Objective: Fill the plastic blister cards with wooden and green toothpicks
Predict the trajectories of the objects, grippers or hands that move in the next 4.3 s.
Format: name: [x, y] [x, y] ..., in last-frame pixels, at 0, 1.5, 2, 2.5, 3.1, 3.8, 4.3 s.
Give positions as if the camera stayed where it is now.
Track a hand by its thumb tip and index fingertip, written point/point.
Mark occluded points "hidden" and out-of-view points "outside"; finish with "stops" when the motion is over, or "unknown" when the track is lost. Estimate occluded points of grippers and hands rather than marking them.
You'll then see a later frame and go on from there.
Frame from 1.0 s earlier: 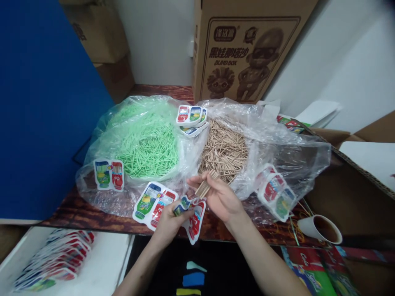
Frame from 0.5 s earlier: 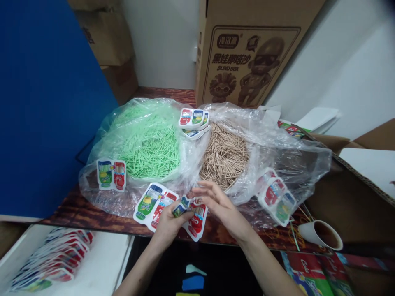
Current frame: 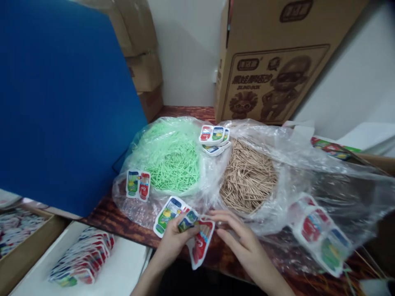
green and red printed twin pouch: [197, 234] [132, 185] stops
bunch of green toothpicks: hidden hidden hidden hidden hidden [191, 165] [197, 204]
right hand: [218, 228]/[209, 221] [190, 210]/[187, 213] [187, 191]/[183, 193] [190, 167]/[193, 166] [188, 159]/[185, 161] [184, 160]/[187, 160] [189, 201]/[192, 206]

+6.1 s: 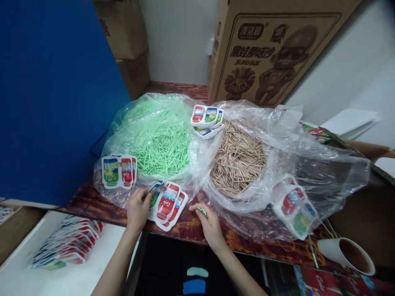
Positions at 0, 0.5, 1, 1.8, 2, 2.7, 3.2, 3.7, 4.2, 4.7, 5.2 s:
green and red printed twin pouch: [161, 201] [158, 197] [163, 198] [153, 196] [152, 195] [154, 194] [152, 196] [155, 201] [153, 206] [181, 213] [195, 218]
bunch of green toothpicks: [202, 211] [202, 212] [203, 210] [203, 210] [203, 210] [203, 210] [203, 209] [202, 209] [181, 152] [188, 164] [202, 179]
left hand: [152, 191]/[153, 194] [146, 189]/[148, 188] [151, 189]/[153, 189] [147, 189]/[147, 185] [148, 187]/[147, 183] [150, 186]/[151, 184] [149, 188]/[149, 186] [151, 190]/[151, 187] [148, 193]/[150, 191] [174, 198]/[175, 202] [185, 202]/[187, 202]
right hand: [198, 209]/[190, 210] [198, 210]/[191, 211] [198, 210]/[191, 211] [198, 209]/[191, 210] [198, 208]/[192, 210] [197, 209]/[191, 209] [198, 209]/[192, 210] [198, 208]/[192, 210] [179, 157]/[180, 159] [185, 155]/[185, 157] [194, 183]/[190, 182]

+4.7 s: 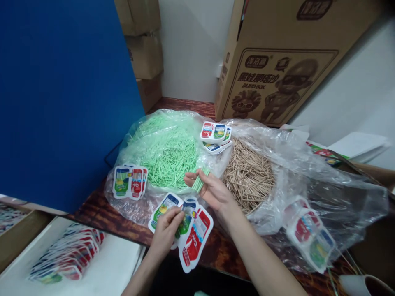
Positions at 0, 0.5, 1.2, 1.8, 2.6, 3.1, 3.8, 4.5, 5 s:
green and red printed twin pouch: [192, 230] [206, 237] [220, 243] [224, 242] [219, 232] [205, 233] [199, 207] [187, 209] [185, 211]
bunch of green toothpicks: [201, 180] [214, 197] hidden hidden hidden hidden hidden hidden hidden
bunch of wooden toothpicks: hidden hidden hidden hidden hidden [256, 178] [242, 201] [222, 230] [220, 234]
left hand: [184, 214]/[185, 218] [196, 218]/[197, 219] [218, 236]/[216, 238] [226, 234]/[222, 238] [226, 230]/[219, 236] [210, 232]/[205, 237] [207, 201]/[206, 195] [193, 203]/[192, 197] [192, 208]/[187, 202]
right hand: [198, 171]/[197, 173] [207, 200]/[203, 198] [222, 225]/[216, 219] [226, 223]/[234, 238] [240, 181]/[243, 177] [246, 175]/[245, 173] [236, 194]/[232, 195] [216, 230]/[212, 229] [216, 234]/[211, 236]

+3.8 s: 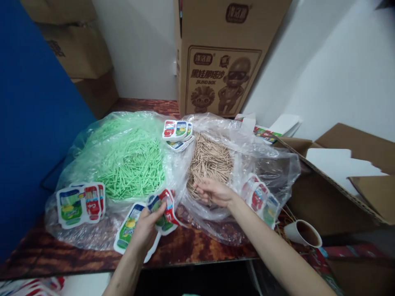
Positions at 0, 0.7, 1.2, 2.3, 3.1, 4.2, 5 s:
green and red printed twin pouch: [162, 210] [150, 215] [149, 218] [151, 219] [161, 220] [178, 222] [184, 230]
bunch of wooden toothpicks: [203, 192] [191, 224] [191, 228] [190, 229] [205, 210] [208, 202] [201, 203]
left hand: [168, 202]/[170, 195] [156, 208]/[158, 201] [157, 213]/[153, 207] [158, 220]/[155, 216] [165, 222]/[160, 224] [178, 227]/[174, 236] [183, 231]/[183, 235]
right hand: [197, 186]/[195, 188] [186, 226]/[181, 227] [187, 229]/[182, 233] [186, 229]/[182, 234] [202, 207]/[199, 209] [202, 197]/[201, 194] [199, 192]/[198, 195]

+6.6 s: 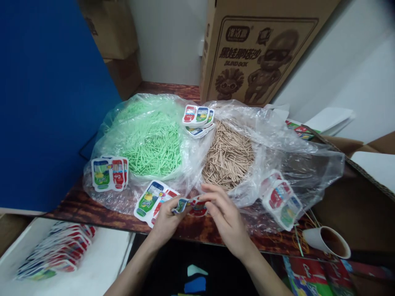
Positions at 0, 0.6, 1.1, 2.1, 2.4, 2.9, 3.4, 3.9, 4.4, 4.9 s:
green and red printed twin pouch: [189, 206] [128, 192] [106, 176] stops
bunch of green toothpicks: hidden hidden hidden hidden hidden hidden hidden [179, 150] [171, 170] [185, 201]
left hand: [191, 208]/[191, 212] [123, 185]/[123, 184] [114, 178]/[110, 170] [153, 201]/[152, 189] [153, 201]/[152, 189] [153, 201]/[153, 189] [153, 201]/[153, 189] [153, 201]/[153, 189] [167, 150]/[168, 148] [193, 179]/[198, 179]
right hand: [208, 203]/[199, 199] [192, 199]/[186, 197] [178, 186]/[173, 191] [159, 165]/[156, 153] [161, 166]/[161, 155] [164, 164]/[166, 156] [169, 162]/[167, 161] [173, 144]/[175, 144] [171, 173]/[170, 169] [177, 195]/[179, 198]

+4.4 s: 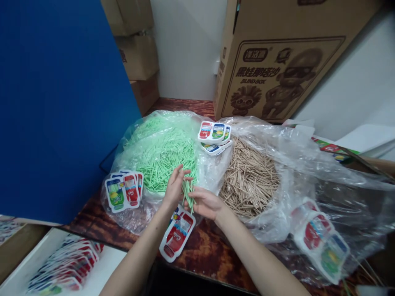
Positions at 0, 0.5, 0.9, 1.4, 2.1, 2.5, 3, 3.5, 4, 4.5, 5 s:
green and red printed twin pouch: [175, 233] [175, 233] [175, 233] [174, 229] [169, 227] [170, 223] [184, 249] [215, 266] [222, 260] [227, 248] [235, 259]
bunch of green toothpicks: [188, 192] [203, 231] [211, 238] [213, 243] [213, 242] [212, 242] [219, 243] [240, 220] [221, 229] hidden hidden
left hand: [184, 170]/[185, 166] [212, 204]/[217, 205] [171, 211]/[173, 207] [168, 211]/[164, 209] [161, 211]/[163, 211] [161, 208]/[164, 205] [176, 225]/[178, 225] [207, 237]/[212, 239] [210, 233]/[214, 232] [215, 229]/[213, 226] [225, 251]/[223, 232]
right hand: [188, 196]/[186, 190] [195, 222]/[195, 225] [207, 239]/[204, 243] [208, 243]/[201, 243] [209, 241]/[201, 241] [208, 241]/[200, 240] [213, 241]/[206, 241] [242, 213]/[237, 214] [226, 234]/[218, 214] [232, 238]/[220, 222] [234, 236]/[222, 230]

